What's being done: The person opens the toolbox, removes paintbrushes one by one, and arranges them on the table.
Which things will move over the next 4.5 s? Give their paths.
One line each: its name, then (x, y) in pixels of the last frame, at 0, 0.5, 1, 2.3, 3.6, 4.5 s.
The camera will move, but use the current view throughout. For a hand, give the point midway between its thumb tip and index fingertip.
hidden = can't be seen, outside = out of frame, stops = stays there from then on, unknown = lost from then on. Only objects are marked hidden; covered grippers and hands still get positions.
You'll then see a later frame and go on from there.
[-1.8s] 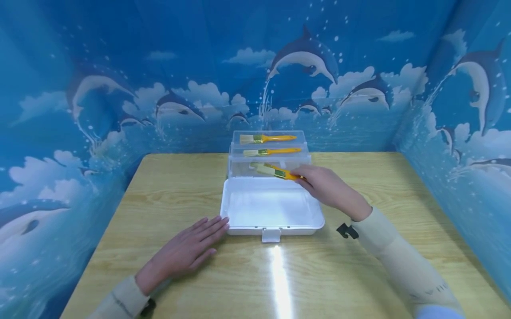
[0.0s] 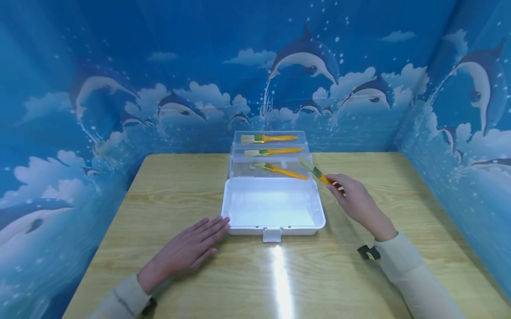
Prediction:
yellow-handled paintbrush: (323, 178) (329, 179) (333, 183) (335, 190) (330, 193) (329, 192)
right hand: (326, 182) (331, 183) (333, 185) (335, 191) (330, 198) (329, 197)

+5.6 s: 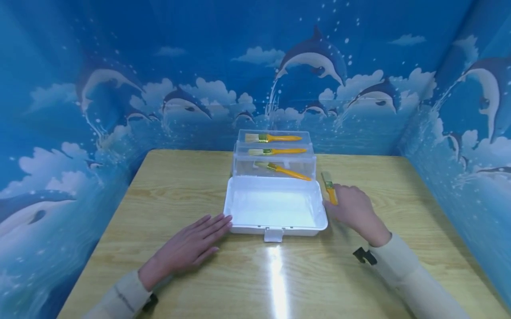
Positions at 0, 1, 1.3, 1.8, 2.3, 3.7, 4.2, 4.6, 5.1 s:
right hand: (329, 194) (299, 185) (296, 184) (291, 176) (287, 177) (285, 180) (284, 180) (284, 178) (285, 176)

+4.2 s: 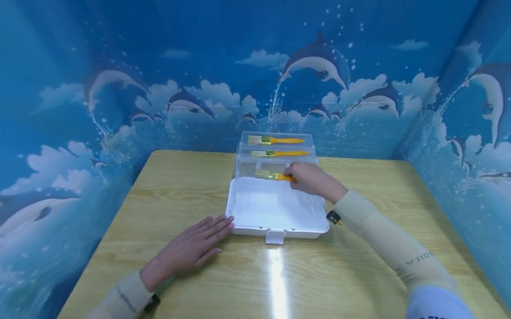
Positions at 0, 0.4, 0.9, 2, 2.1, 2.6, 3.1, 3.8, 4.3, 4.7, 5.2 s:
yellow-handled paintbrush: (284, 177) (284, 175) (285, 173) (296, 169) (296, 169) (304, 167) (311, 169) (322, 170) (329, 171) (331, 173) (337, 176)
right hand: (286, 182) (286, 180) (288, 178) (299, 174) (299, 173) (307, 171) (316, 172) (326, 173) (330, 176) (333, 179) (338, 181)

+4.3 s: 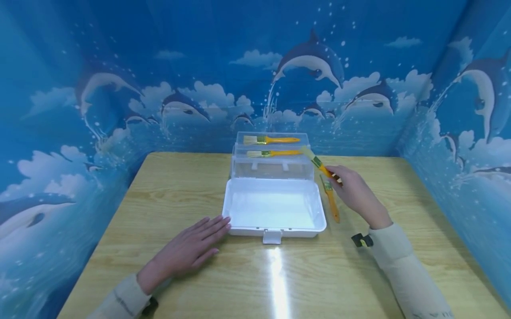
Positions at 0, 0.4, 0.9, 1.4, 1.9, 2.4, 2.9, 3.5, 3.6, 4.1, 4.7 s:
yellow-handled paintbrush: (324, 170) (327, 171) (332, 174) (338, 177) (344, 181) (347, 187) (346, 193) (342, 194) stops
right hand: (326, 174) (329, 177) (334, 179) (340, 181) (345, 184) (348, 191) (347, 196) (344, 202) stops

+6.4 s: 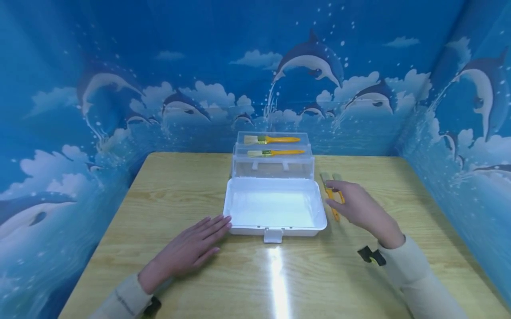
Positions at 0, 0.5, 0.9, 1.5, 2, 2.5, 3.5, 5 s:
right hand: (324, 194) (304, 188) (290, 170) (283, 154) (277, 154) (274, 157) (273, 152) (276, 151)

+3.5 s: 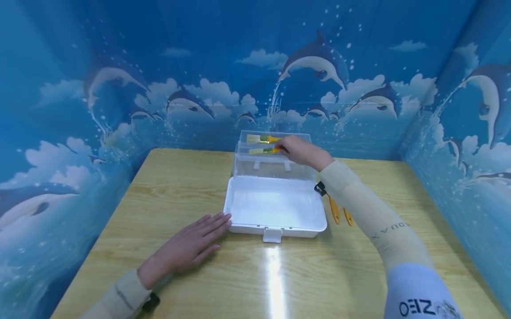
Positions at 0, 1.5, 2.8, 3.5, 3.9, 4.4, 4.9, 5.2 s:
yellow-handled paintbrush: (277, 151) (281, 150) (293, 152) (302, 155) (307, 156) (312, 156) (321, 158) (325, 160)
right hand: (275, 152) (279, 151) (291, 154) (300, 158) (305, 159) (311, 159) (321, 161) (325, 162)

